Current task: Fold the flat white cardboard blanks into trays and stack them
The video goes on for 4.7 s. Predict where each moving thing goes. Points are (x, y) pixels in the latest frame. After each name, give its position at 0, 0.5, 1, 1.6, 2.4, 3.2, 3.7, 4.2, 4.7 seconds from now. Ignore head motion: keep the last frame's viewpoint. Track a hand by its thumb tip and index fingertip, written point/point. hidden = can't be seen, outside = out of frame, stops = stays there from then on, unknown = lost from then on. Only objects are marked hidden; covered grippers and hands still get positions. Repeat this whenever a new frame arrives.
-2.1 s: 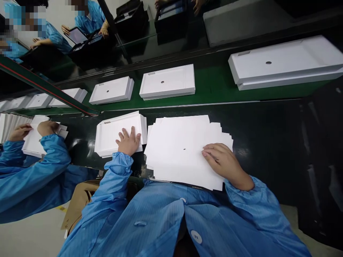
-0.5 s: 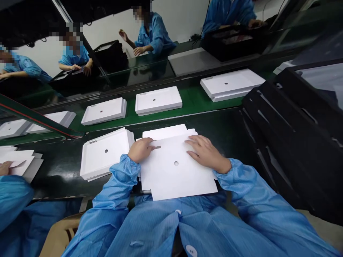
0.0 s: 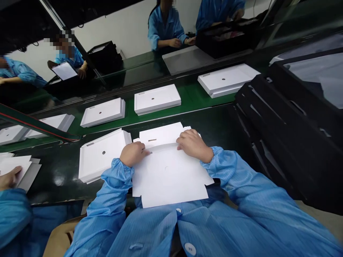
white cardboard tray blank with a round hole: (168, 170) (174, 175) (172, 166) (173, 173) (173, 177) stops
left hand: (148, 151)/(143, 152) (157, 157)/(158, 153) (156, 149)/(157, 150) (163, 159)/(160, 158) (163, 160)/(160, 162) (162, 161)/(160, 158) (163, 161)/(162, 155) stops
right hand: (178, 146)/(180, 146) (181, 148)/(181, 151) (184, 143)/(182, 148) (180, 155)/(183, 157) (181, 159)/(183, 160) (182, 160)/(183, 160) (182, 159)/(184, 159) (181, 160)/(180, 155) (179, 157)/(177, 151)

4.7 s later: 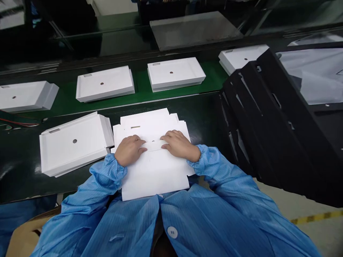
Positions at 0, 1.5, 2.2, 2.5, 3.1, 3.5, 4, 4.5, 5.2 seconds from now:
white cardboard tray blank with a round hole: (154, 166) (152, 162) (151, 161) (151, 162) (151, 161) (149, 161) (151, 159) (150, 158) (150, 161)
left hand: (145, 147)/(145, 143) (149, 150)/(148, 142) (144, 139)/(141, 141) (142, 134)/(141, 133) (143, 133)/(144, 130) (141, 132)/(148, 128) (145, 137)/(147, 136) (141, 141)/(145, 140) (147, 143)/(148, 143)
right hand: (162, 146)/(160, 140) (163, 148)/(161, 140) (162, 133)/(165, 136) (161, 128)/(165, 127) (164, 125)/(166, 123) (163, 133)/(161, 127) (166, 134)/(165, 131) (168, 136)/(166, 138) (167, 141)/(163, 141)

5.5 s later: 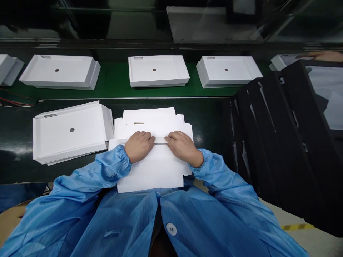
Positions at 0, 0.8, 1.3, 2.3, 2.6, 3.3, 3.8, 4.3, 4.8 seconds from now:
left hand: (153, 143)/(152, 141) (152, 139)/(152, 141) (153, 137)/(155, 135) (153, 136)/(157, 134) (155, 137)/(155, 135) (152, 137)/(154, 134) (152, 139)/(152, 138) (144, 138)/(144, 136) (142, 142)/(142, 135)
right hand: (168, 143)/(165, 142) (169, 140)/(167, 142) (167, 136)/(163, 131) (165, 136)/(164, 135) (166, 136)/(165, 135) (169, 137)/(171, 135) (173, 138)/(173, 140) (178, 135)/(176, 138) (157, 143)/(156, 136)

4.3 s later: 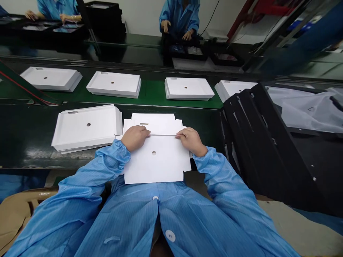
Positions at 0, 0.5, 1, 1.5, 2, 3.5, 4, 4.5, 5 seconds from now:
white cardboard tray blank with a round hole: (154, 153) (159, 156) (158, 157) (157, 157) (156, 153) (157, 153) (157, 152) (157, 153) (168, 142)
left hand: (149, 134)/(149, 134) (146, 139)/(146, 134) (140, 138)/(143, 133) (140, 138)/(144, 135) (138, 136)/(143, 135) (132, 133)/(139, 133) (132, 132)/(139, 132) (133, 134)/(139, 134) (138, 140)/(134, 127)
right hand: (178, 134)/(176, 137) (160, 141)/(159, 135) (152, 138)/(151, 134) (147, 139)/(148, 135) (147, 136)/(150, 138) (181, 135)/(180, 138) (181, 135)/(180, 138) (181, 136)/(180, 139) (198, 135)/(198, 137)

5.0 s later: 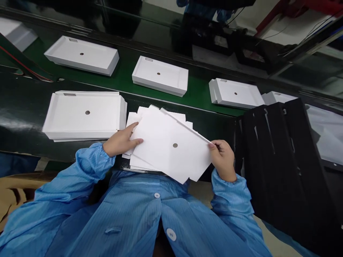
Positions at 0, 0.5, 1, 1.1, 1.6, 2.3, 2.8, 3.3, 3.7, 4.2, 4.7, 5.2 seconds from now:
white cardboard tray blank with a round hole: (175, 146) (166, 143) (169, 148) (168, 149) (164, 153) (163, 154) (164, 152) (164, 152) (168, 148) stops
left hand: (142, 138)/(139, 122) (148, 115)/(150, 110) (156, 119)/(162, 117) (155, 119)/(161, 118) (164, 134)/(159, 129) (165, 132)/(165, 127) (162, 123)/(168, 119) (166, 124)/(166, 119) (168, 122)/(168, 119) (167, 122)/(168, 122) (169, 122)/(169, 122) (170, 121)/(170, 120)
right hand: (210, 143)/(209, 145) (193, 161)/(195, 166) (181, 124)/(179, 114) (181, 124)/(178, 116) (178, 133)/(176, 128) (175, 131)/(172, 128) (173, 125)/(170, 120) (171, 124)/(172, 119) (176, 122)/(174, 120) (179, 124)/(176, 124) (182, 124)/(175, 124) (182, 124)/(176, 122)

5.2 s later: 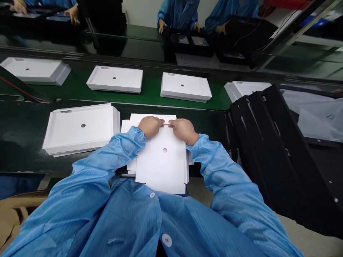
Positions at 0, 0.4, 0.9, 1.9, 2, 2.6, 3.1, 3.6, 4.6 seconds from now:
white cardboard tray blank with a round hole: (165, 151) (173, 138) (156, 148) (154, 156) (155, 156) (153, 160) stops
left hand: (161, 125)/(162, 123) (153, 135)/(149, 120) (145, 127)/(148, 123) (143, 140)/(144, 140) (145, 145)/(145, 142) (150, 155)/(149, 143) (152, 152)/(152, 144) (153, 148)/(154, 147) (155, 142)/(156, 137)
right hand: (173, 125)/(168, 125) (191, 117)/(189, 116) (181, 133)/(183, 124) (175, 138)/(173, 138) (174, 141)/(172, 140) (163, 157)/(164, 142) (163, 151)/(163, 145) (161, 149)/(163, 148) (162, 141)/(161, 138)

